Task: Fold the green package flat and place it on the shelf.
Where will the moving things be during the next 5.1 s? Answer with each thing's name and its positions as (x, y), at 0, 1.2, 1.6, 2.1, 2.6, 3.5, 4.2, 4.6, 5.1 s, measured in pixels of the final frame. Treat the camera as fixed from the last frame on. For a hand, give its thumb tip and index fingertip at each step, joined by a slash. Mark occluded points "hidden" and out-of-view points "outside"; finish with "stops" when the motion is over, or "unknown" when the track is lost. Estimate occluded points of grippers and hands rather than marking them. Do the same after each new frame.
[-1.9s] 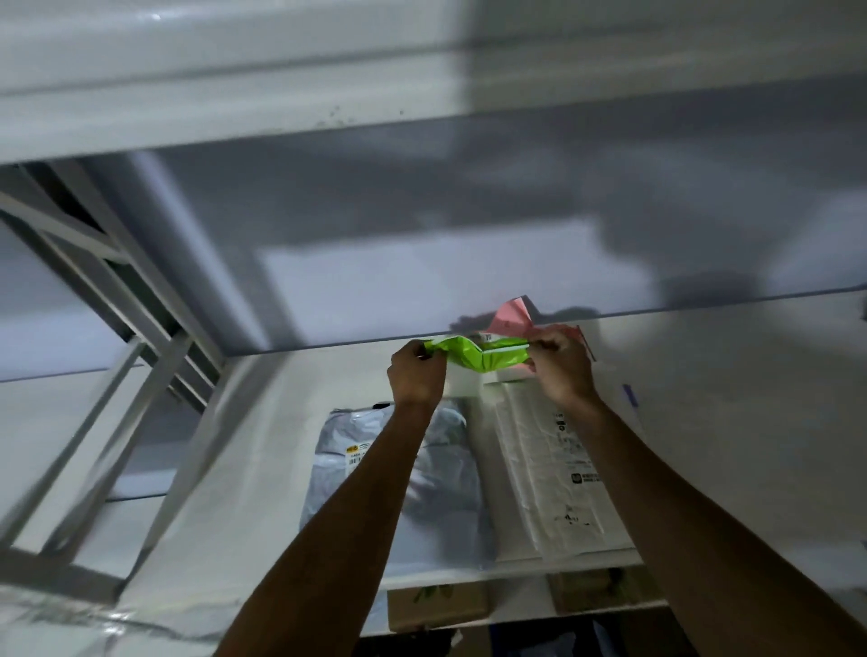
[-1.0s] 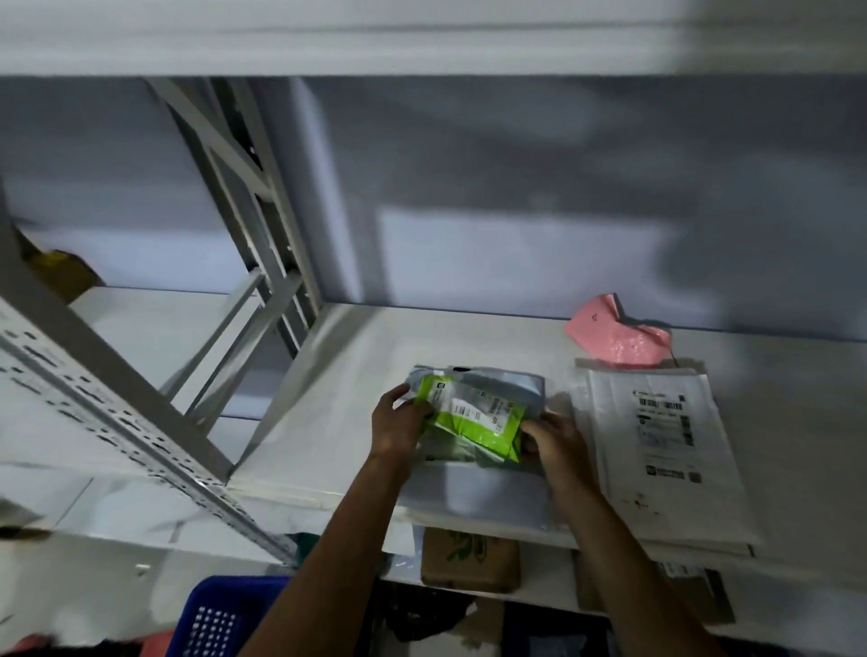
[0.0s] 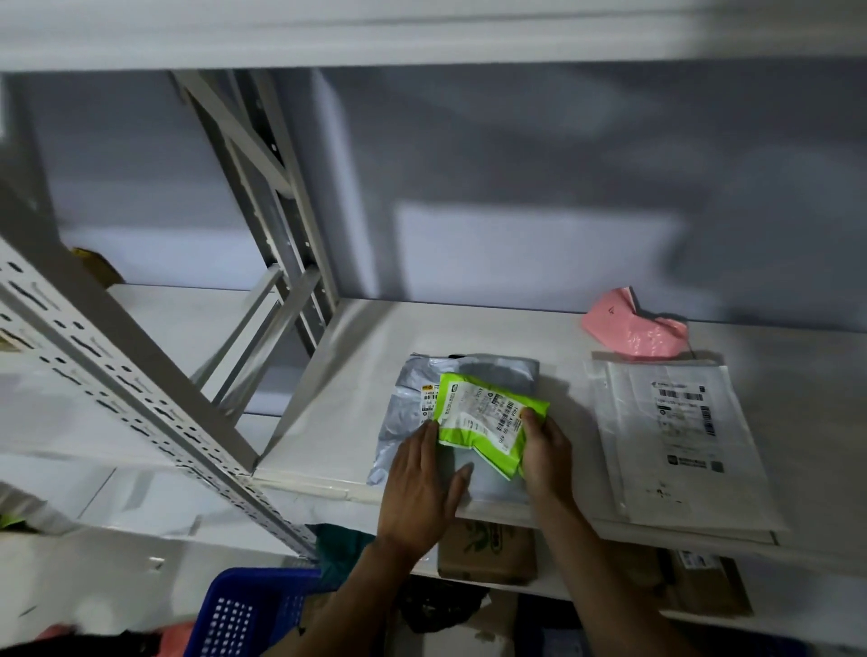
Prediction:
green package: (485, 421) (434, 391) (478, 398) (519, 436) (503, 451) (520, 459) (521, 458) (522, 447) (521, 443)
large grey-blue mailer package: (451, 427) (376, 406) stops
left hand: (469, 466)/(434, 423) (372, 396)/(384, 382) (444, 437)/(445, 427) (513, 503)/(517, 505) (506, 478)/(518, 503) (524, 460)/(522, 427) (526, 461)/(522, 424) (530, 451)/(523, 410) (524, 433)/(515, 404)
right hand: (525, 413)/(514, 419) (469, 395)/(463, 390) (519, 363)/(528, 385) (525, 372)/(529, 380) (528, 421)/(521, 391) (531, 458)/(530, 425) (521, 463)/(529, 435) (531, 443)/(530, 414) (527, 434)/(524, 406)

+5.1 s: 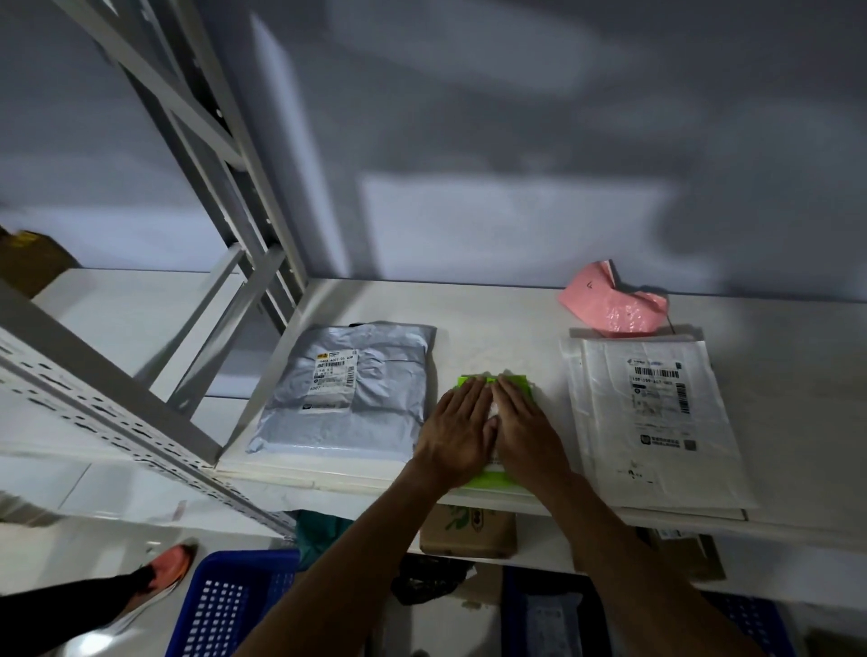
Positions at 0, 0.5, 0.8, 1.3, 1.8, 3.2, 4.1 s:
green package: (493, 425) (494, 426) (494, 427) (495, 427) (491, 448) (491, 449) (496, 455)
left hand: (495, 416)/(488, 385) (494, 418)/(489, 382) (492, 419)/(488, 383) (492, 421)/(484, 393) (497, 443)/(491, 403) (488, 461)/(470, 426) (487, 462)/(473, 426)
right hand: (499, 416)/(498, 388) (496, 415)/(498, 386) (499, 418)/(503, 386) (501, 415)/(510, 396) (494, 430)/(496, 411) (493, 452)/(495, 441) (503, 459)/(509, 444)

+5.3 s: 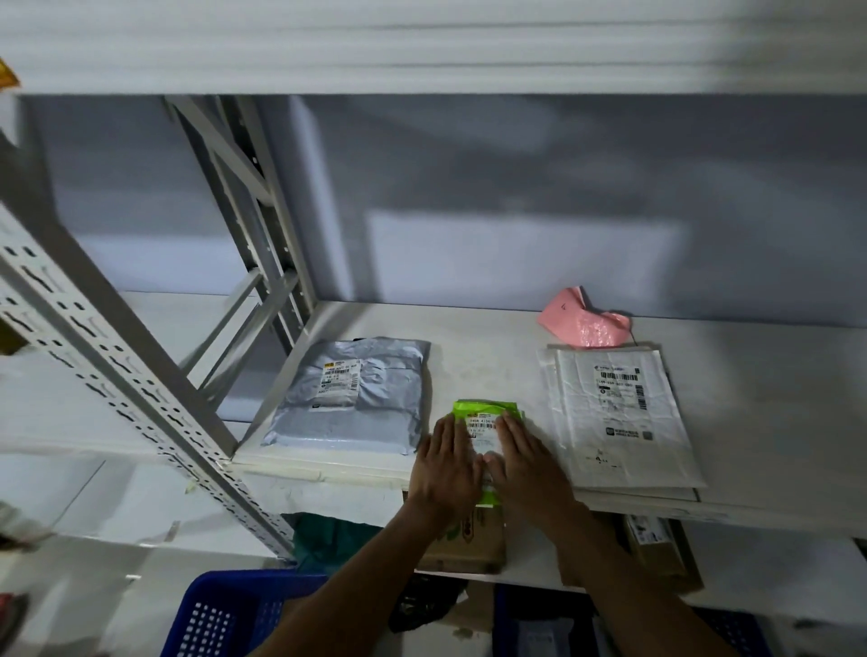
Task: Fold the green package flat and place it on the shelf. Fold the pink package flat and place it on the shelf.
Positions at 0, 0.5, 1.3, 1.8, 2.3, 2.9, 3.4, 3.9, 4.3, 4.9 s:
green package: (485, 444) (486, 450) (553, 405) (615, 402) stops
pink package: (584, 322) (584, 322) (584, 322) (584, 322) (584, 322) (584, 322) (584, 322) (586, 322) (582, 315) (546, 297)
left hand: (480, 451)/(456, 420) (470, 445)/(467, 436) (538, 408)/(519, 390) (613, 424)/(611, 394) (611, 441)/(609, 402) (602, 425)/(590, 390) (578, 337)/(568, 320) (556, 318)/(544, 299) (575, 308)/(569, 311) (550, 306)/(538, 318)
right hand: (488, 450)/(497, 441) (500, 442)/(508, 423) (570, 414)/(580, 395) (620, 412)/(637, 381) (604, 421)/(614, 398) (605, 409)/(627, 377) (618, 347)/(629, 341) (621, 327)/(633, 337) (598, 320)/(604, 315) (544, 325)/(541, 306)

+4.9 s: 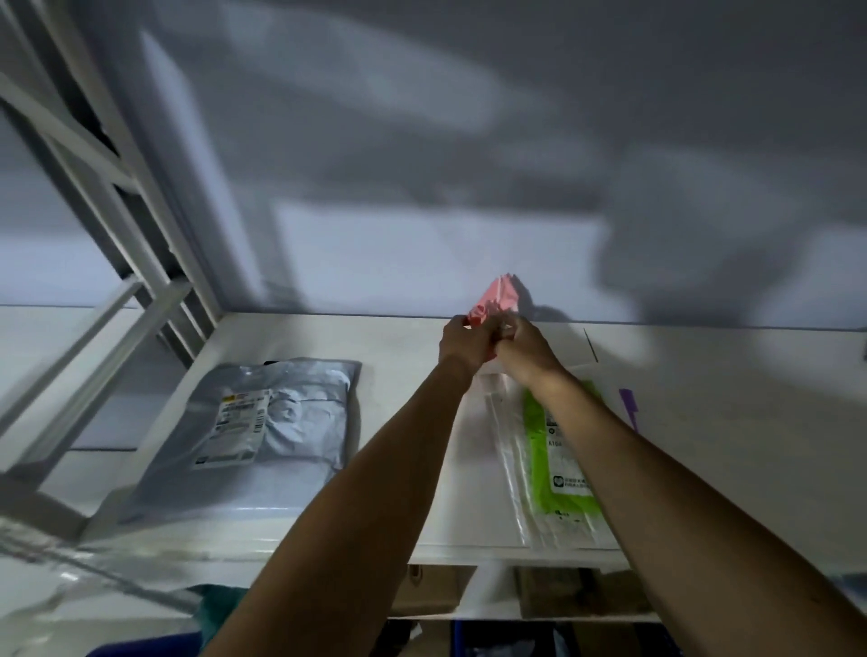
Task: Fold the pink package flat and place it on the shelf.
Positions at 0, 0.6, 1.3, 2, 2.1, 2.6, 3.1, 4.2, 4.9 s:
pink package: (494, 309) (426, 369) (383, 459) (391, 474) (392, 469) (429, 450) (424, 490) (433, 460) (432, 460)
left hand: (499, 320)/(486, 333) (404, 343)/(398, 334) (336, 401)/(341, 401) (345, 392)/(356, 405) (338, 392)/(349, 404) (352, 404)/(318, 390) (442, 523)/(423, 476) (442, 526)/(437, 460) (432, 514)/(411, 452)
right hand: (492, 343)/(488, 319) (416, 391)/(412, 363) (454, 426)/(458, 396) (464, 456)/(456, 461) (475, 458)/(466, 463) (509, 462)/(503, 461) (469, 541)/(483, 533) (408, 466)/(417, 435) (417, 498)/(416, 462)

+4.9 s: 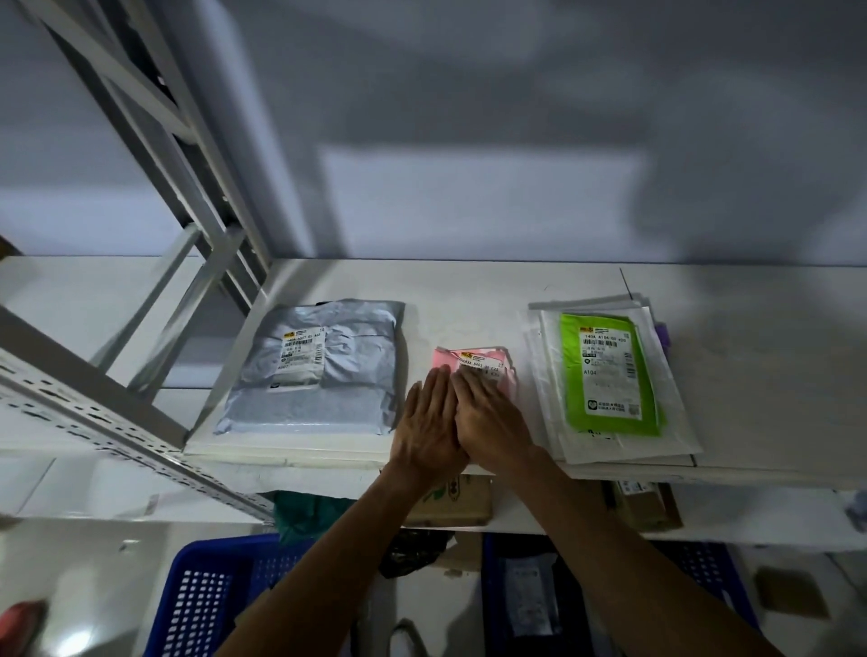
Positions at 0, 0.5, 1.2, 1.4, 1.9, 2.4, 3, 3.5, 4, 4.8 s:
pink package: (474, 387) (475, 389) (478, 394) (477, 396) (469, 399) (466, 397) (467, 406) (479, 405) (476, 405) (469, 407)
left hand: (476, 432)/(455, 380) (472, 402)/(455, 362) (475, 403)/(453, 360) (472, 405)/(454, 362) (468, 447)/(468, 399) (476, 445)/(475, 403) (459, 431)/(444, 388) (469, 441)/(465, 405) (467, 421)/(463, 389) (467, 410)/(462, 371)
right hand: (461, 420)/(459, 390) (453, 412)/(455, 383) (457, 458)/(479, 412) (462, 476)/(483, 426) (461, 428)/(476, 392) (439, 394)/(454, 355) (480, 426)/(491, 391) (474, 454)/(480, 417) (467, 443)/(476, 408) (474, 405)/(481, 373)

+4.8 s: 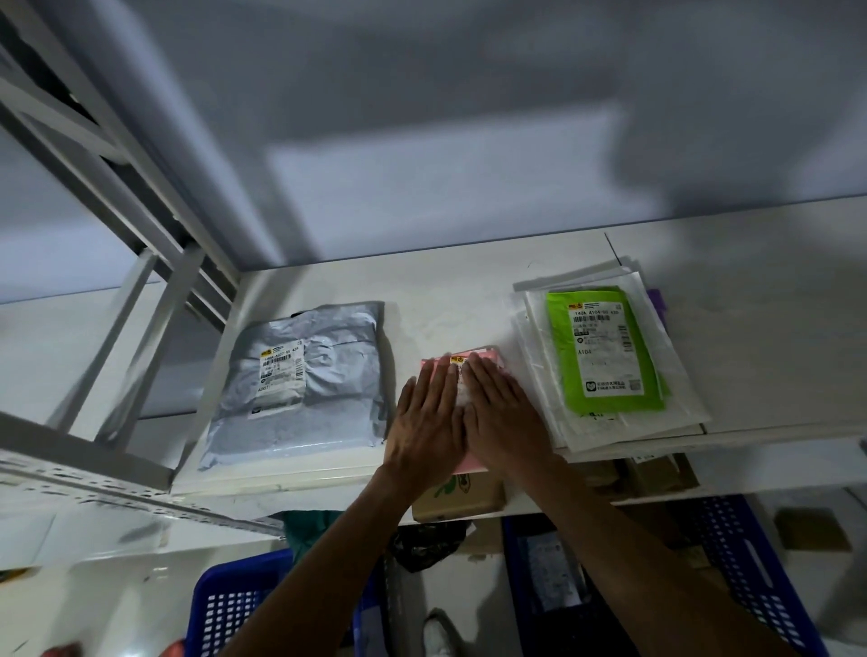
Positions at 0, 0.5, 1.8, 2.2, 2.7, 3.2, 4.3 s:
left hand: (461, 408)/(451, 367) (460, 406)/(449, 367) (441, 450)/(464, 403) (458, 413)/(452, 384) (456, 400)/(441, 363) (459, 392)/(442, 355) (438, 395)/(418, 380)
right hand: (468, 402)/(472, 366) (471, 405)/(472, 372) (532, 419)/(530, 385) (470, 402)/(475, 364) (456, 398)/(455, 366) (464, 393)/(458, 357) (481, 400)/(494, 372)

